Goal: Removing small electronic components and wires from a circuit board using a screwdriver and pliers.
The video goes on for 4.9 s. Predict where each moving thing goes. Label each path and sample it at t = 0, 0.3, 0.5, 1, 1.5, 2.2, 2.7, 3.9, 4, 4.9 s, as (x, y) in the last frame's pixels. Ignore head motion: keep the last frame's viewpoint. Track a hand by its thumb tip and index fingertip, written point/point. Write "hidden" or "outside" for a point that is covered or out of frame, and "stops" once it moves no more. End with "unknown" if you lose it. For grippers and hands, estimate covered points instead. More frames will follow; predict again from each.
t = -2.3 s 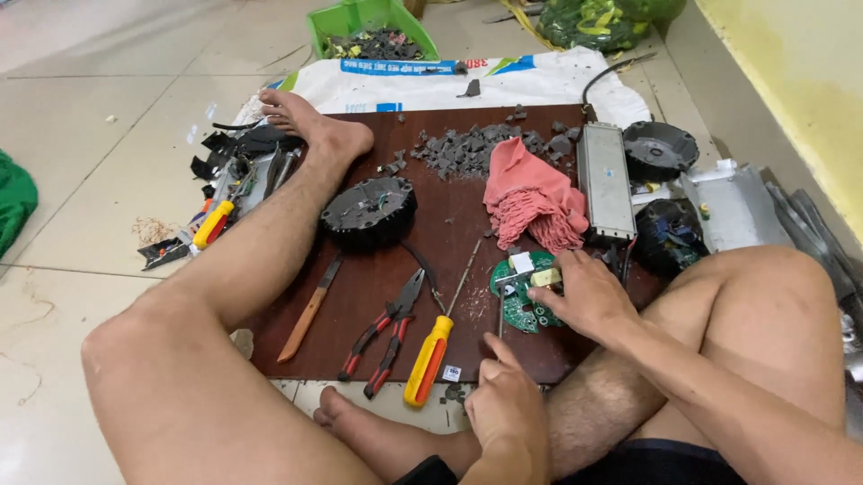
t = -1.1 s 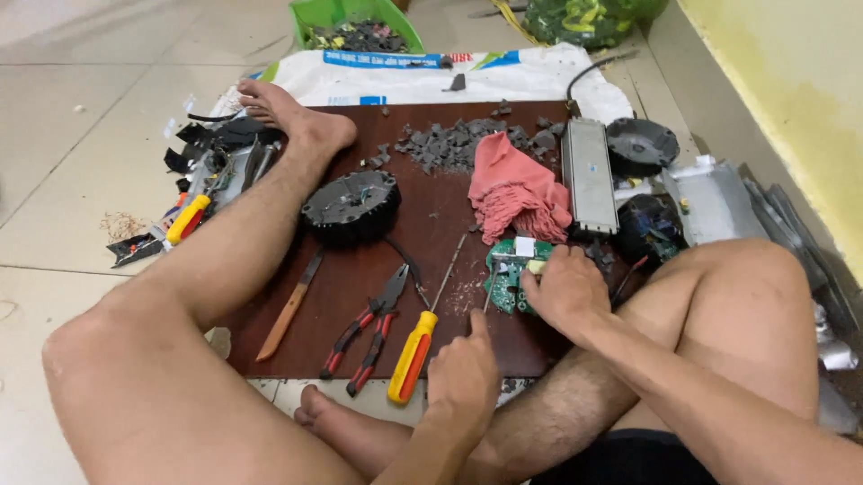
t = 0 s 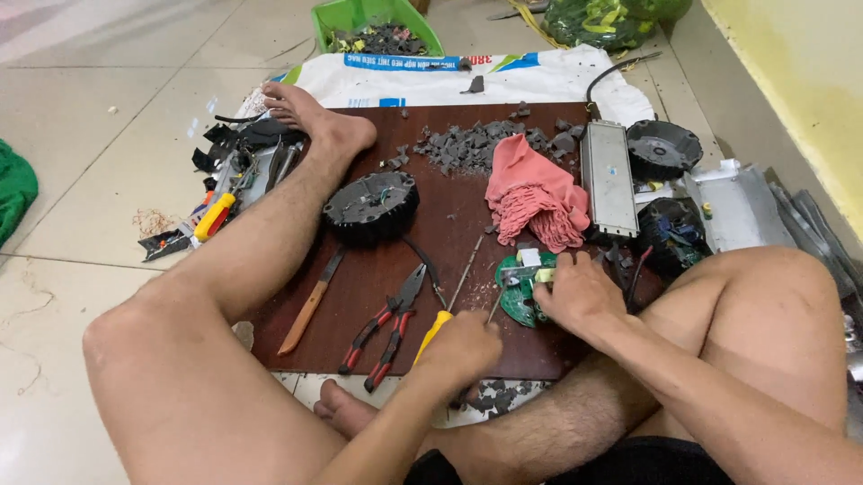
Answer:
round green circuit board: (529, 286) (524, 291) (522, 293) (549, 306) (541, 302) (545, 307) (554, 308) (557, 305) (556, 304) (549, 303)
thin screwdriver with dark blue handle: (484, 329) (478, 331) (476, 331) (464, 342) (463, 327) (468, 312) (472, 293) (486, 286) (481, 287) (468, 295)
left hand: (498, 335)/(496, 343) (472, 363)/(465, 353) (469, 360)/(464, 354) (453, 353)/(457, 360) (461, 334)/(471, 336) (458, 323)/(473, 326) (466, 301)/(465, 302) (483, 286)/(468, 290) (487, 285)/(460, 292) (465, 300)/(457, 303)
right hand: (541, 288)/(569, 268) (530, 283)/(511, 256) (518, 286)/(510, 273) (547, 298)/(554, 267) (548, 301)/(543, 272) (551, 308)/(543, 281) (567, 307)/(549, 284) (568, 310)/(594, 295) (567, 310)/(591, 293) (558, 307)/(587, 290)

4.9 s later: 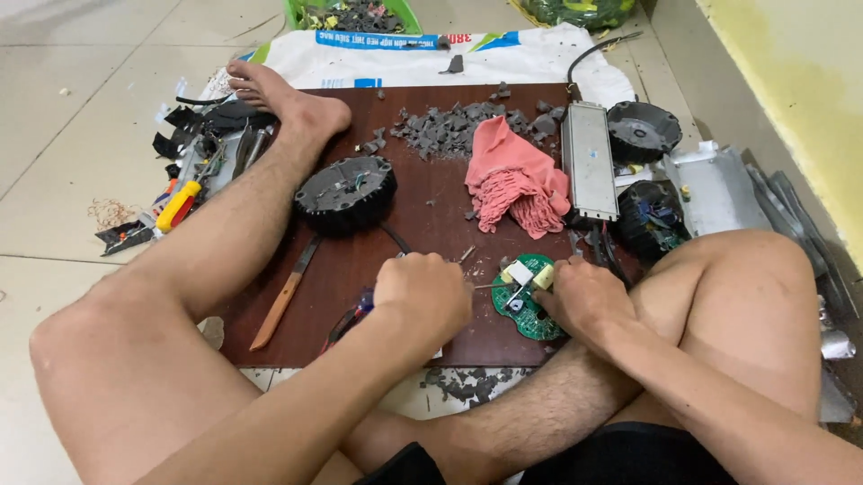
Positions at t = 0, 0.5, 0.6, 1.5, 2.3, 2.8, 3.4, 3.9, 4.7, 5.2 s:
round green circuit board: (530, 295) (531, 295) (530, 295) (536, 289) (527, 284) (526, 279) (520, 292) (509, 283) (514, 291) (521, 307)
thin screwdriver with dark blue handle: (448, 290) (450, 290) (448, 292) (469, 280) (444, 258) (445, 252) (463, 290) (441, 266) (452, 297) (459, 317)
left hand: (444, 294)/(437, 297) (461, 293)/(462, 304) (459, 295)/(460, 303) (498, 293)/(487, 293) (477, 264)/(452, 258) (480, 257)/(451, 257) (475, 303)/(470, 298) (455, 272)/(440, 275) (453, 293)/(456, 305) (457, 317)/(433, 336)
right hand: (538, 299)/(567, 282) (540, 301)/(568, 282) (539, 301)/(568, 281) (541, 296)/(568, 281) (537, 290)/(564, 273) (538, 282)/(563, 269) (524, 293)/(549, 280) (519, 286)/(546, 273) (519, 249)/(533, 262) (520, 287)/(548, 284)

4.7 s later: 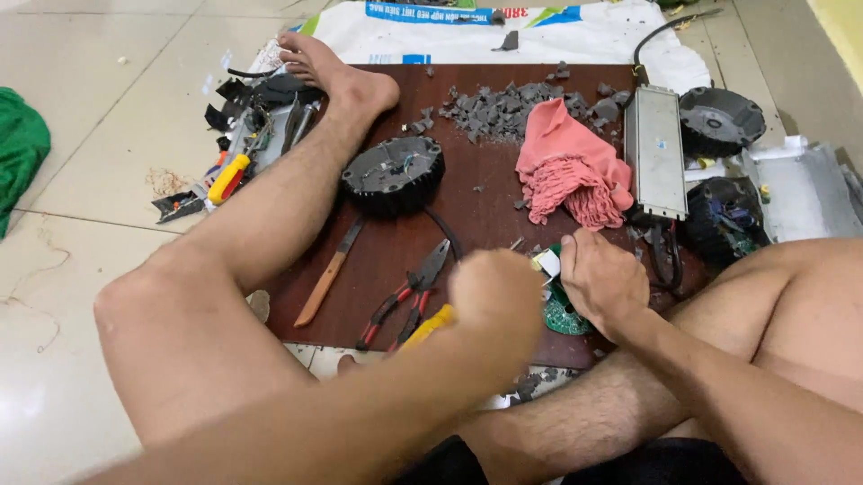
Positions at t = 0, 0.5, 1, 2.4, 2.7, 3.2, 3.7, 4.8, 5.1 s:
round green circuit board: (561, 288) (567, 305) (570, 306) (566, 300) (564, 296) (565, 296) (566, 294) (562, 286) (564, 283)
thin screwdriver with dark blue handle: (496, 290) (503, 311) (519, 332) (518, 328) (493, 326) (500, 306) (521, 326) (498, 306) (498, 299)
left hand: (499, 287)/(501, 299) (501, 311)/(474, 329) (515, 332)/(511, 369) (277, 49)/(285, 68) (274, 49)/(291, 68) (279, 45)/(288, 66) (275, 48)/(286, 66) (304, 23)/(292, 65) (282, 32)/(288, 64)
right hand: (570, 244)/(584, 258) (568, 284)/(597, 282) (582, 311)/(600, 284) (577, 298)/(603, 275) (576, 298)/(601, 278) (576, 300)/(598, 281) (578, 294)/(598, 279) (583, 296)/(584, 261) (583, 288)/(586, 254)

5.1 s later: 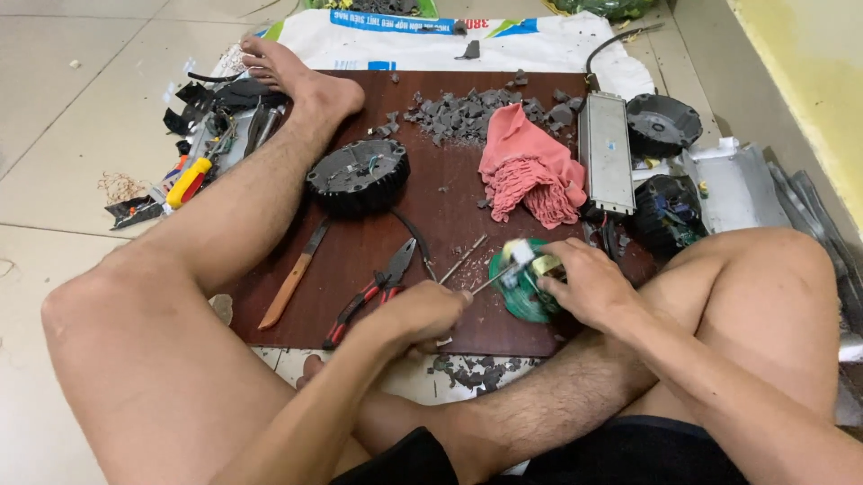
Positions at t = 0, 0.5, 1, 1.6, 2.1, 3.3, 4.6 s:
thin screwdriver with dark blue handle: (467, 298) (495, 308) (469, 314) (505, 321) (537, 313) (443, 326) (443, 328)
long screwdriver with yellow and red handle: (421, 300) (421, 300) (421, 300) (421, 300) (421, 300) (414, 309) (428, 320)
left hand: (242, 32)/(249, 64) (237, 44)/(246, 65) (245, 30)/(256, 64) (242, 45)/(250, 67) (241, 49)/(247, 67) (239, 45)/(248, 65) (233, 47)/(241, 61)
right hand: (546, 283)/(549, 251) (550, 281)/(545, 249) (547, 276)/(528, 258) (545, 266)/(565, 253) (547, 264)/(578, 257) (532, 244)/(551, 231) (530, 269)/(559, 252)

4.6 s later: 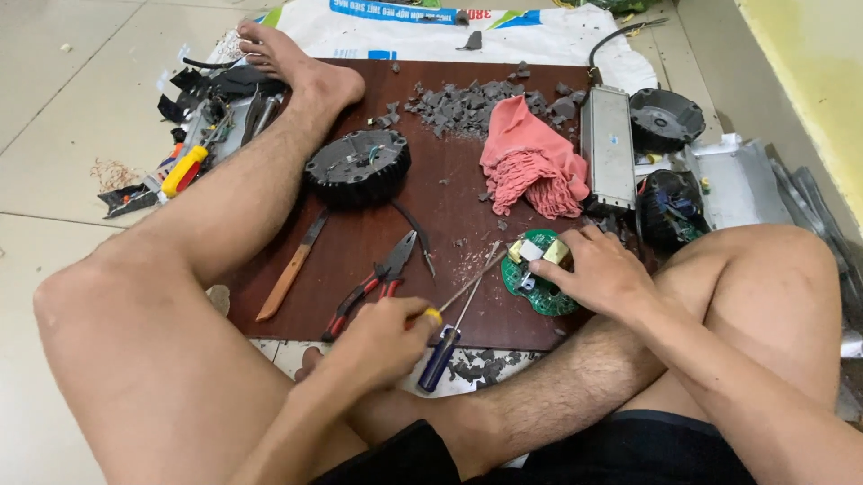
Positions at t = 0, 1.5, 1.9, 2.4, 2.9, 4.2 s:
round green circuit board: (541, 271) (526, 281) (528, 280) (532, 284) (540, 261) (545, 267)
long screwdriver with yellow and red handle: (434, 314) (491, 312) (510, 320) (515, 322) (407, 284) (372, 236)
right hand: (536, 265)/(566, 250) (538, 275)/(567, 270) (544, 277)/(573, 269) (549, 276)/(574, 266) (546, 260)/(552, 215) (560, 272)/(582, 254)

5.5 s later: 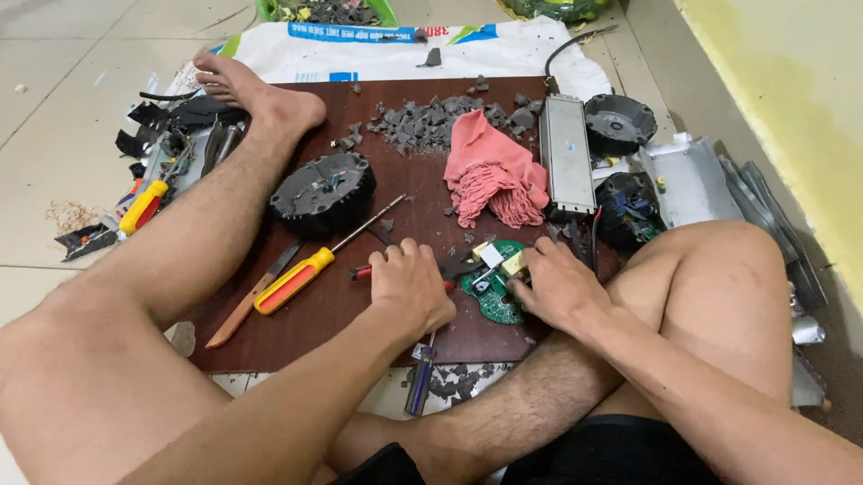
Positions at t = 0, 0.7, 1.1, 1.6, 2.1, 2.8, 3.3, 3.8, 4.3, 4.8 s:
round green circuit board: (498, 280) (512, 261) (499, 253) (491, 250) (487, 247) (495, 253) (486, 259) (502, 244) (513, 231) (529, 216)
pliers with red and black handles: (421, 272) (407, 280) (389, 280) (389, 280) (389, 280) (389, 280) (389, 280) (389, 280) (395, 278) (448, 296)
left hand: (197, 58)/(202, 75) (183, 73)/(209, 84) (198, 62)/(207, 77) (196, 66)/(205, 76) (196, 65)/(201, 76) (193, 64)/(201, 74) (480, 284)/(465, 271) (464, 275)/(468, 265) (395, 314)/(368, 276) (458, 314)/(463, 313)
right hand: (518, 283)/(529, 262) (529, 267)/(540, 249) (527, 260)/(517, 221) (509, 266)/(507, 225) (502, 266)/(512, 237) (500, 273)/(527, 227) (496, 281)/(514, 239) (501, 266)/(537, 227) (507, 255)/(545, 225) (524, 248)/(544, 207)

